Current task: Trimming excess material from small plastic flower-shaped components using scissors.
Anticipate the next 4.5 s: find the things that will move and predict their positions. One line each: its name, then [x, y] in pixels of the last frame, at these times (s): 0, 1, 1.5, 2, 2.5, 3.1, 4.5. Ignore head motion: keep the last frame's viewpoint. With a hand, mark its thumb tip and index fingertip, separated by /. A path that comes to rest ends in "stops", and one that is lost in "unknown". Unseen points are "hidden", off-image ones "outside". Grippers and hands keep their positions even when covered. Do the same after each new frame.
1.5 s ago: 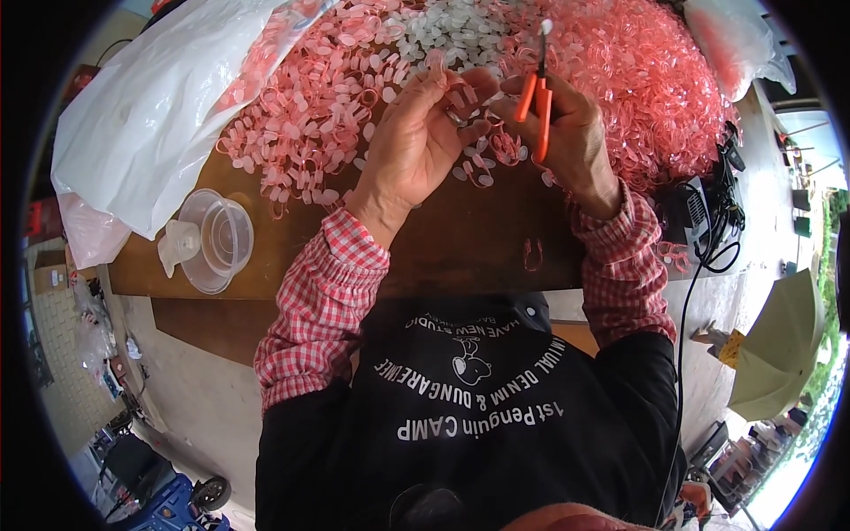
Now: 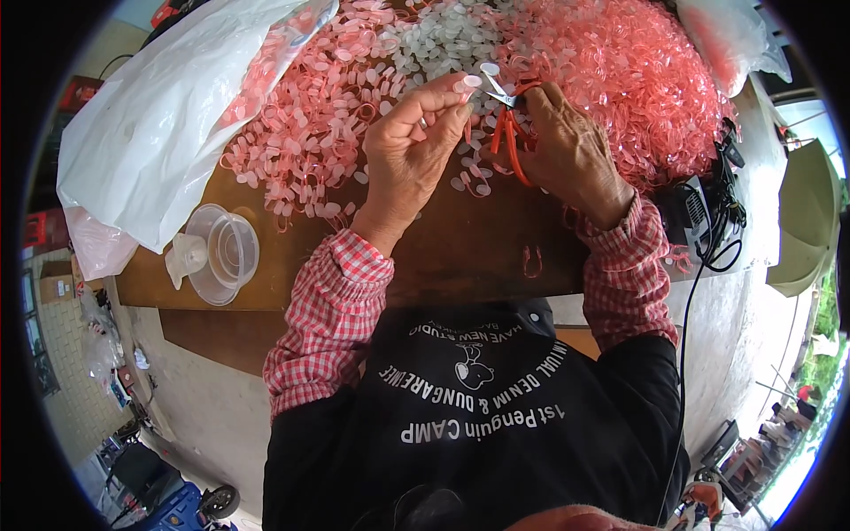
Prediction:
orange-handled scissors: [511, 114] [478, 129] [497, 121] [509, 122] [503, 132] [480, 127] [470, 130]
small bunch of pink plastic pieces: [464, 89] [445, 103] [465, 89] [472, 97] [457, 98] hidden hidden
left hand: [462, 111]/[467, 98] [425, 118]/[434, 115] [446, 113]/[453, 102] [455, 113]/[461, 106] [443, 104]/[451, 102] [460, 133]/[464, 132] [464, 153]/[451, 140]
right hand: [503, 142]/[529, 105] [494, 152]/[515, 115] [508, 136]/[530, 114] [515, 139]/[526, 108] [503, 143]/[524, 129] [487, 138]/[493, 113] [480, 147]/[491, 125]

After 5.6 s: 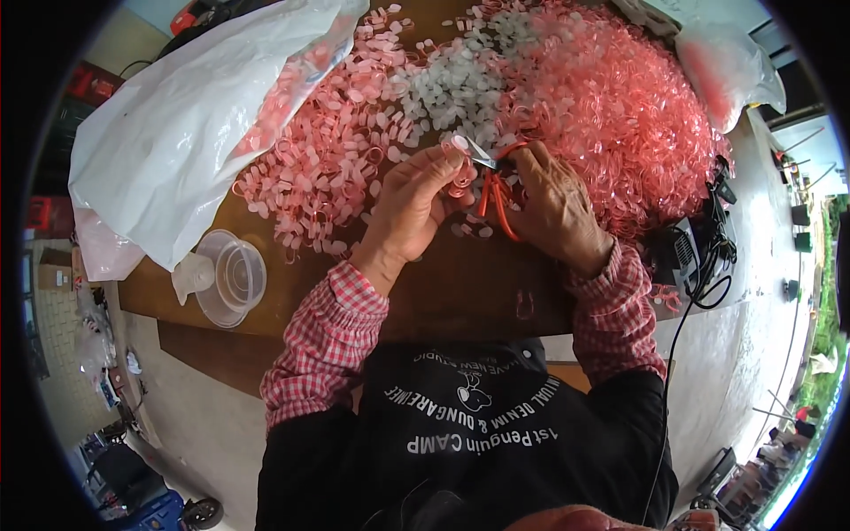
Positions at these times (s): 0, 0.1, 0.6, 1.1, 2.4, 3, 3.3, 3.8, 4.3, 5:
orange-handled scissors: [497, 175] [498, 169] [502, 166] [501, 167] [593, 125] [562, 125] [503, 135] [528, 150] [508, 164] [501, 164]
small bunch of pink plastic pieces: [460, 162] [462, 156] [467, 154] [467, 146] [490, 165] hidden hidden hidden hidden hidden
pink plastic petal piece: hidden hidden hidden hidden hidden hidden hidden [489, 146] [474, 142] [472, 142]
left hand: [447, 151]/[460, 148] [451, 152]/[464, 148] [459, 152]/[475, 146] [468, 152]/[483, 152] [487, 179]/[485, 173] [464, 171]/[453, 144] [475, 219]/[473, 195] [486, 158]/[484, 135] [465, 145]/[469, 124] [470, 148]/[471, 134]
right hand: [504, 193]/[509, 150] [504, 191]/[509, 146] [490, 200]/[506, 145] [492, 190]/[517, 162] [565, 115]/[558, 128] [552, 134]/[549, 125] [508, 153]/[516, 129] [506, 167]/[505, 153] [494, 201]/[512, 145] [485, 187]/[518, 154]

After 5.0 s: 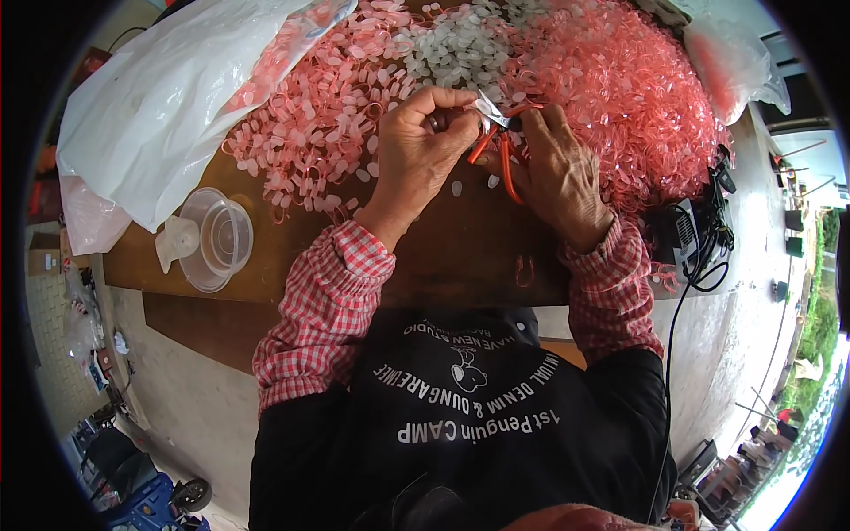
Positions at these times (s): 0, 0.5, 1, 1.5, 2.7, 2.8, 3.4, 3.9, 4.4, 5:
orange-handled scissors: [503, 134] [507, 138] [541, 120] [516, 123] [510, 132] [511, 133] [511, 135] [512, 138] [548, 115] [527, 119]
pink plastic petal piece: [475, 110] [478, 111] [487, 110] hidden [482, 103] [482, 104] [479, 108] [479, 108] [496, 114] hidden
left hand: [473, 115]/[475, 102] [478, 114]/[478, 104] [483, 124]/[482, 102] [492, 146]/[494, 136] [488, 123]/[475, 117] [490, 124]/[478, 118] [476, 119]/[469, 113] [472, 118]/[468, 109] [484, 123]/[483, 113] [499, 131]/[497, 129]
right hand: [486, 157]/[522, 125] [494, 150]/[528, 141] [504, 131]/[513, 118] [504, 135]/[517, 118] [508, 155]/[527, 120] [508, 154]/[527, 120] [509, 147]/[530, 122] [516, 145]/[535, 141] [510, 127]/[511, 115] [517, 127]/[528, 119]

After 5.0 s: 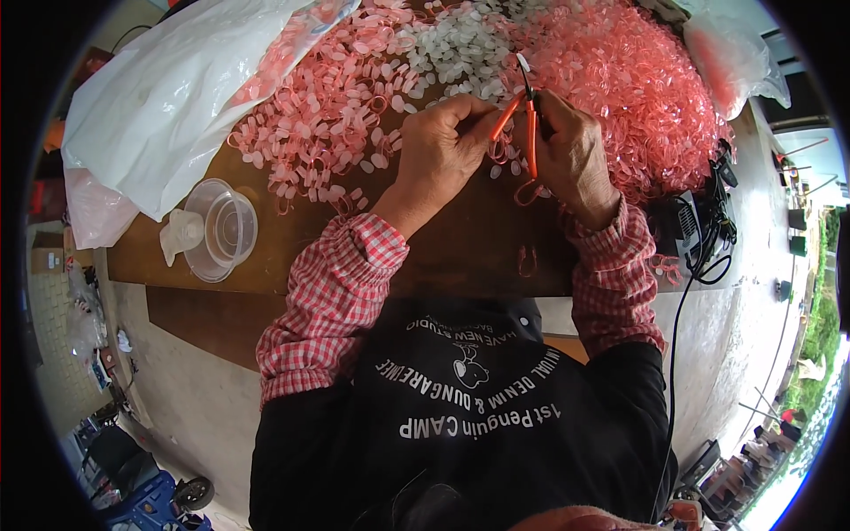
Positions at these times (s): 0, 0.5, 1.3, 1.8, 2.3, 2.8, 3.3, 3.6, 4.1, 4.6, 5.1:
orange-handled scissors: [527, 109] [599, 79] [590, 94] [602, 98] [597, 104] [578, 102] [581, 104] [578, 103] [564, 103] [528, 106] [529, 114]
pink plastic petal piece: hidden hidden hidden hidden hidden hidden hidden hidden hidden [498, 118] [470, 97]
left hand: [500, 120]/[499, 118] [494, 102]/[493, 74] [518, 277]/[541, 212] [539, 62]/[525, 9] [601, 56]/[579, 28] [552, 81]/[504, 21] [467, 12]/[450, 16] outside/[416, 3] [438, 58]/[430, 45] [495, 125]/[490, 113] [471, 106]/[474, 86]
right hand: [517, 117]/[528, 109] [576, 83]/[599, 93] [565, 99]/[575, 98] [578, 96]/[591, 103] [584, 103]/[603, 117] [567, 104]/[590, 117] [567, 105]/[592, 117] [563, 104]/[588, 114] [568, 116]/[582, 116] [523, 117]/[528, 113] [527, 132]/[549, 105]

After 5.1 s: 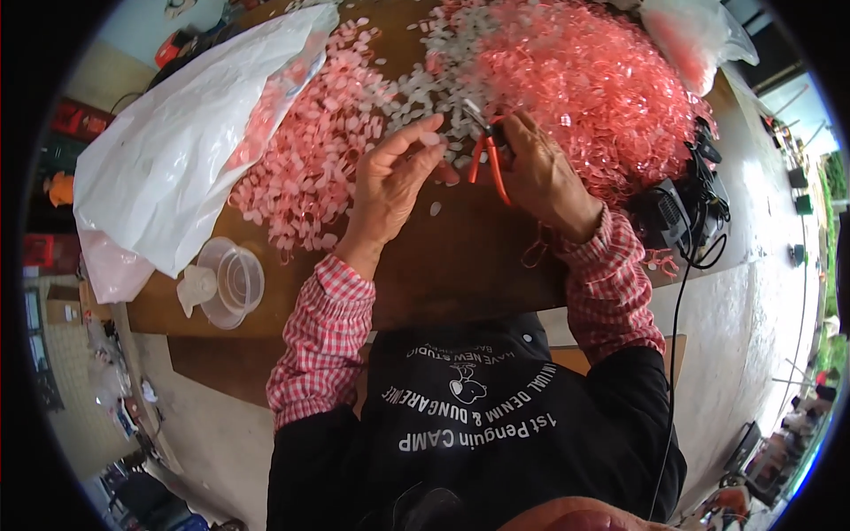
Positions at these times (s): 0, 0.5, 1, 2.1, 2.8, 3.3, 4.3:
orange-handled scissors: [487, 143] [472, 167] [467, 169] [512, 153] [511, 125] [472, 160] [468, 164]
pink plastic petal piece: [430, 139] [436, 150] [440, 150] [475, 164] [452, 152] [437, 139] [436, 139]
left hand: [431, 148]/[434, 127] [437, 159]/[434, 142] [438, 165]/[437, 155] [475, 184]/[474, 175] [458, 165]/[454, 167] [448, 158]/[436, 158] [442, 153]/[435, 150]
right hand: [488, 161]/[503, 131] [465, 203]/[480, 149] [474, 179]/[481, 152] [486, 173]/[487, 158] [500, 146]/[520, 132] [476, 181]/[483, 142] [468, 177]/[481, 149]

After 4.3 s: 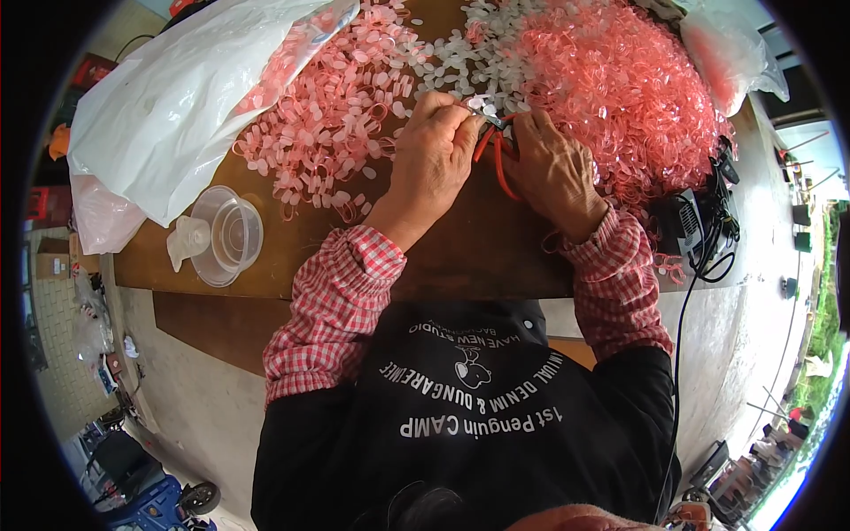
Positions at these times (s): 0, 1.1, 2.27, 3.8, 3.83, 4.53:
orange-handled scissors: [501, 137] [534, 117] [549, 94] [697, 147] [697, 146] [668, 122]
pink plastic petal piece: [475, 105] [494, 118] [504, 117] hidden hidden hidden
left hand: [480, 120]/[472, 116] [482, 119]/[493, 123] [498, 128]/[491, 126] [569, 34]/[609, 23] [565, 31]/[605, 18] [581, 82]/[565, 51]
right hand: [499, 150]/[517, 124] [496, 130]/[491, 114] [547, 86]/[559, 87] [659, 106]/[670, 118] [655, 105]/[665, 117] [632, 97]/[646, 104]

